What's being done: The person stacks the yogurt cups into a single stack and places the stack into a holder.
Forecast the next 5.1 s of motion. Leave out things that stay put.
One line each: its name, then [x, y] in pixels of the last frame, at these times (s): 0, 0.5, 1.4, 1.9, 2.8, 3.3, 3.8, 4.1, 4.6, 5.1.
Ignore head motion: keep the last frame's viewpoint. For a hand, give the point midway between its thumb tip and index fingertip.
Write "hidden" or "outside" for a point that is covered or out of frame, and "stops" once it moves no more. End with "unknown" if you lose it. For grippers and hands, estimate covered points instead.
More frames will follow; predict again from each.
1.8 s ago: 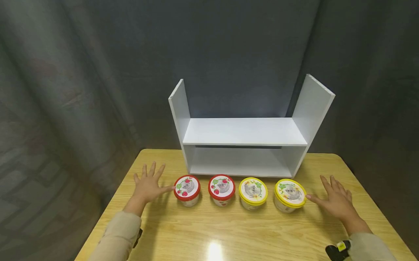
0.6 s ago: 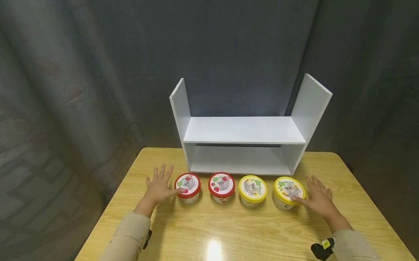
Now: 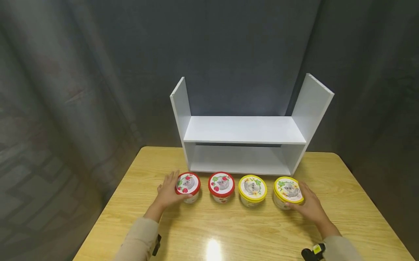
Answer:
red-lidded yogurt cup: [188, 187] [189, 187] [188, 187] [188, 184] [206, 176] [225, 176] [247, 174] [259, 174] [279, 177] [291, 179]
left hand: [186, 184] [187, 185] [185, 187] [184, 183] [203, 175] [223, 174] [245, 170] [259, 169] [280, 171] [293, 174]

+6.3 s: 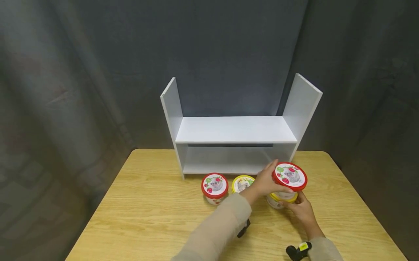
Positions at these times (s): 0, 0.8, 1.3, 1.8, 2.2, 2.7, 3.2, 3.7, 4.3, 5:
red-lidded yogurt cup: [215, 188] [215, 188] [215, 188] [215, 188] [216, 188] [216, 188] [217, 189] [217, 187] [222, 181] [238, 174]
left hand: [289, 175] [258, 180] [231, 180] [215, 184] [214, 186] [214, 188] [214, 188] [214, 185] [218, 178] [233, 168]

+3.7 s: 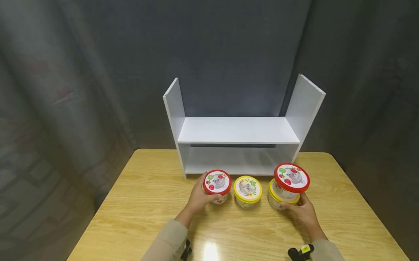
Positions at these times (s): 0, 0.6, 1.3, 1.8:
red-lidded yogurt cup: [217, 186] [222, 179] [236, 171] [255, 166]
left hand: [216, 185] [220, 178] [234, 168] [252, 162]

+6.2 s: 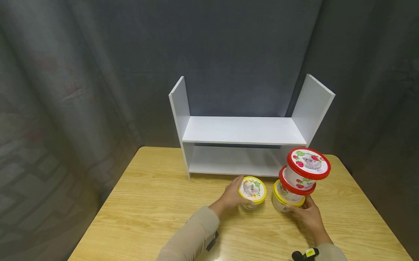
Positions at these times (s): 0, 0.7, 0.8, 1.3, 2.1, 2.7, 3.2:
yellow-lidded yogurt cup: [252, 192] [252, 193] [251, 192] [252, 190] [256, 177] [263, 164] [278, 150]
left hand: [252, 191] [251, 192] [251, 192] [251, 189] [254, 175] [260, 160] [274, 147]

